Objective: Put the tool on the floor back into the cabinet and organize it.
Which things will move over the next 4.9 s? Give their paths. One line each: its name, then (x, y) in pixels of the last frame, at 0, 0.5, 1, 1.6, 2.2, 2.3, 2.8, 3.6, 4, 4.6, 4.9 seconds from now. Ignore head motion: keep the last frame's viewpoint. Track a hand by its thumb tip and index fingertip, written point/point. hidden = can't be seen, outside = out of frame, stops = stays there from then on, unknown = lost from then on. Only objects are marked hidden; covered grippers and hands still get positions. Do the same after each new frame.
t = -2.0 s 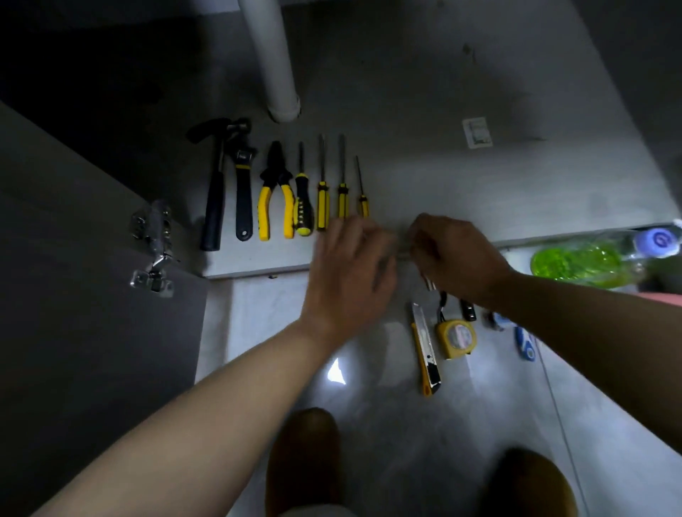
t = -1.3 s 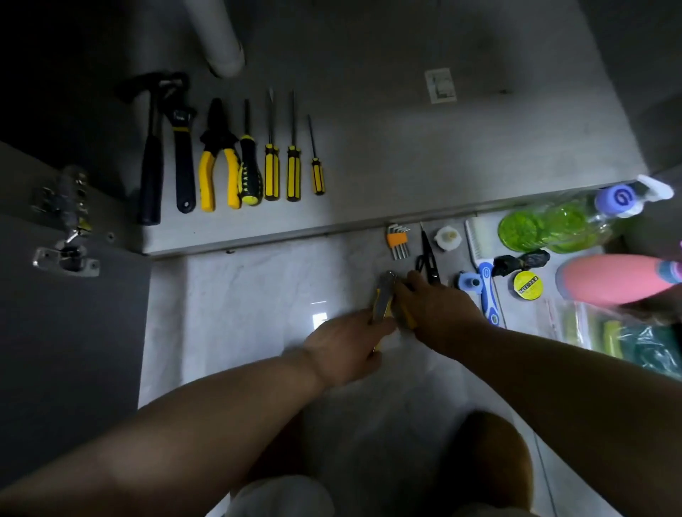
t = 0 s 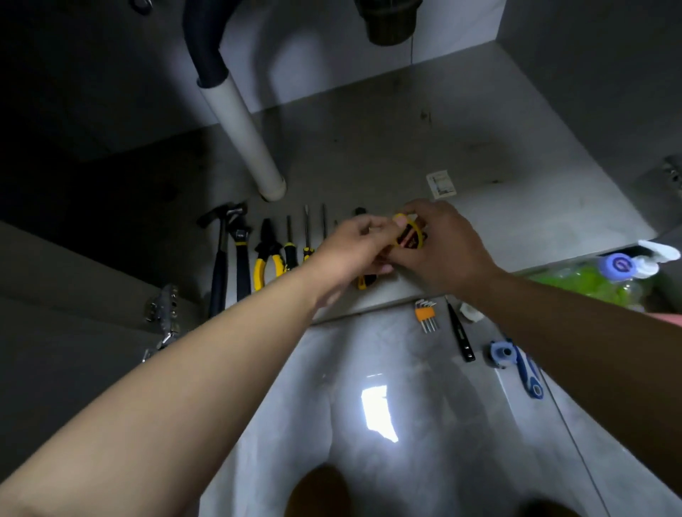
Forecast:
yellow tape measure: (408, 231) (335, 184) (360, 191) (340, 187) stops
hex key set in orange holder: (426, 314) (426, 314) (426, 314) (426, 315) (406, 367) (402, 375) (391, 242) (391, 183) (384, 182) (378, 183) (378, 183)
slim black pointed tool: (460, 332) (460, 332) (460, 332) (454, 313) (452, 345) (451, 343) (435, 372) (412, 237) (408, 243) (390, 244) (382, 245)
left hand: (401, 222)/(400, 233) (337, 189)/(330, 171) (360, 195)/(370, 182) (416, 354)/(442, 317) (395, 363)/(407, 340) (395, 372)/(403, 361) (390, 237)/(388, 230) (376, 195)/(392, 169) (366, 213)/(392, 177) (380, 258)/(379, 235) (378, 255)/(376, 230)
right hand: (384, 251)/(398, 211) (407, 246)/(407, 227) (446, 278)/(449, 286) (464, 348)/(448, 328) (453, 375)/(448, 359) (455, 376)/(446, 359) (433, 382)/(431, 374) (421, 251)/(414, 235) (417, 260)/(406, 237) (393, 258)/(394, 247) (394, 262)/(396, 247)

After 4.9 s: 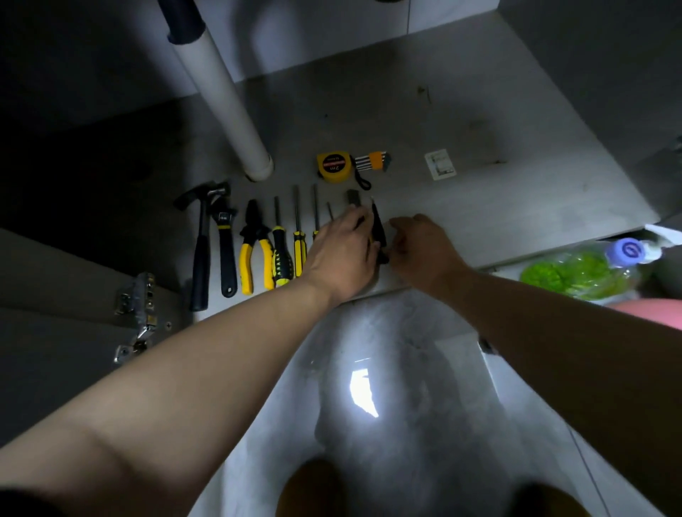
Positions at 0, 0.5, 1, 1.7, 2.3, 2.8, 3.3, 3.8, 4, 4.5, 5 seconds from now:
white round plastic fitting: hidden (475, 295) (452, 271) (413, 231) (422, 226) (431, 228) (442, 231) (431, 228) (427, 228) (417, 226) (412, 230)
blue plastic fitting: hidden (507, 339) (501, 357) (436, 194) (402, 173) stops
blue and white brush: (514, 311) (514, 311) (514, 311) (514, 311) (514, 311) (525, 309) (538, 346) (537, 227) (488, 199) (439, 199) (444, 197)
left hand: (375, 239)/(372, 212) (461, 333)/(486, 304) (459, 312)/(473, 307) (406, 234)/(413, 224) (415, 221)/(423, 216) (461, 244)/(469, 214) (478, 329)/(489, 328) (519, 195)/(517, 214) (441, 204)/(444, 197) (409, 229)/(416, 199) (401, 180)/(405, 163)
right hand: (392, 246)/(393, 230) (505, 343)/(497, 320) (503, 357)/(495, 347) (440, 189)/(437, 185) (442, 176)/(431, 164) (523, 356)/(519, 332) (525, 396)/(523, 378) (518, 292)/(546, 270) (473, 247)/(497, 217) (447, 250)/(459, 220) (441, 252)/(432, 215)

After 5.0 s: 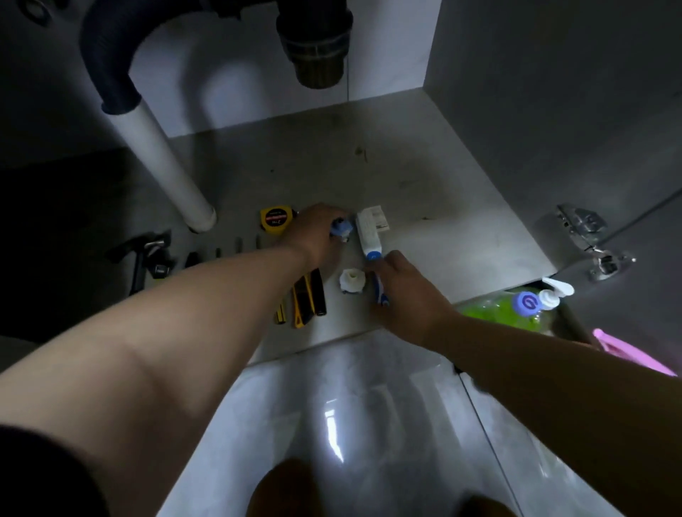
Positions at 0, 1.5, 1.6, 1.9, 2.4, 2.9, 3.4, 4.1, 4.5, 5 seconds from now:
blue plastic fitting: (341, 228) (326, 233) stops
small black bundle: hidden (483, 353) (474, 356) (421, 373) (409, 250) (399, 242) (387, 234) (395, 247) (390, 235) (390, 235)
tape roll with yellow label: hidden (480, 385) (478, 385) (459, 410) (435, 345) (423, 292) (405, 282) stops
clear bottle with purple cap: (501, 310) (501, 310) (501, 310) (501, 310) (501, 310) (501, 310) (501, 310) (501, 310) (501, 310) (489, 336)
pink spray bottle: (629, 352) (629, 352) (629, 352) (629, 352) (629, 352) (629, 352) (629, 352) (629, 352) (629, 352) (609, 385)
left hand: (337, 236)/(342, 219) (451, 386)/(481, 359) (447, 381)/(464, 366) (410, 397)/(413, 389) (412, 269)/(418, 254) (399, 241)/(399, 227) (375, 256)/(373, 226) (390, 255)/(397, 235) (511, 311)/(545, 271) (502, 324)/(511, 315)
right hand: (373, 305)/(365, 270) (492, 404)/(486, 371) (494, 405)/(481, 373) (465, 423)/(459, 381) (432, 361)/(437, 330) (416, 306)/(423, 276) (406, 297)/(414, 266) (458, 361)/(447, 332) (622, 395)/(621, 358) (626, 364)/(650, 363)

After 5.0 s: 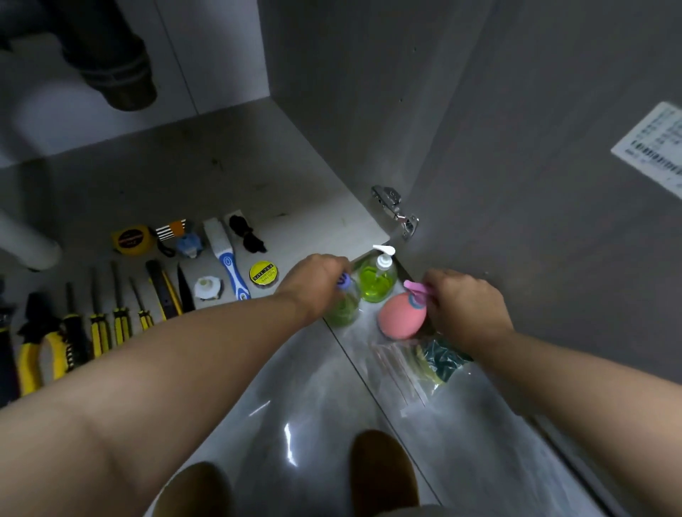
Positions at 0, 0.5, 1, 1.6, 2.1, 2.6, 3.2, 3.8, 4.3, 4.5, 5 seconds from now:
clear bottle with purple cap: (342, 302) (317, 258) (263, 186) (269, 181) (260, 176) stops
pink spray bottle: (405, 312) (337, 181) (327, 171) (324, 164) stops
green soap pump bottle: (377, 277) (377, 277) (377, 277) (377, 277) (369, 275) (344, 211) (346, 200) stops
zip bag of sponges: (424, 366) (424, 366) (424, 366) (424, 366) (424, 366) (424, 366) (424, 366) (425, 364) (364, 353) (348, 315) (305, 224)
left hand: (339, 288)/(347, 280) (320, 223)/(307, 216) (265, 151)/(251, 147) (272, 146)/(267, 136) (252, 140)/(259, 137) (253, 141)/(255, 143) (268, 158)/(258, 125) (388, 354)/(386, 345) (376, 333)/(370, 351) (361, 318)/(368, 315) (310, 230)/(309, 236)
right hand: (417, 295)/(432, 290) (351, 134)/(363, 129) (317, 126)/(335, 115) (341, 147)/(337, 134) (380, 255)/(382, 252) (353, 165)/(357, 167) (378, 251)/(379, 241) (435, 339)/(427, 359) (368, 338)/(355, 341) (342, 306)/(336, 298) (307, 216)/(304, 225)

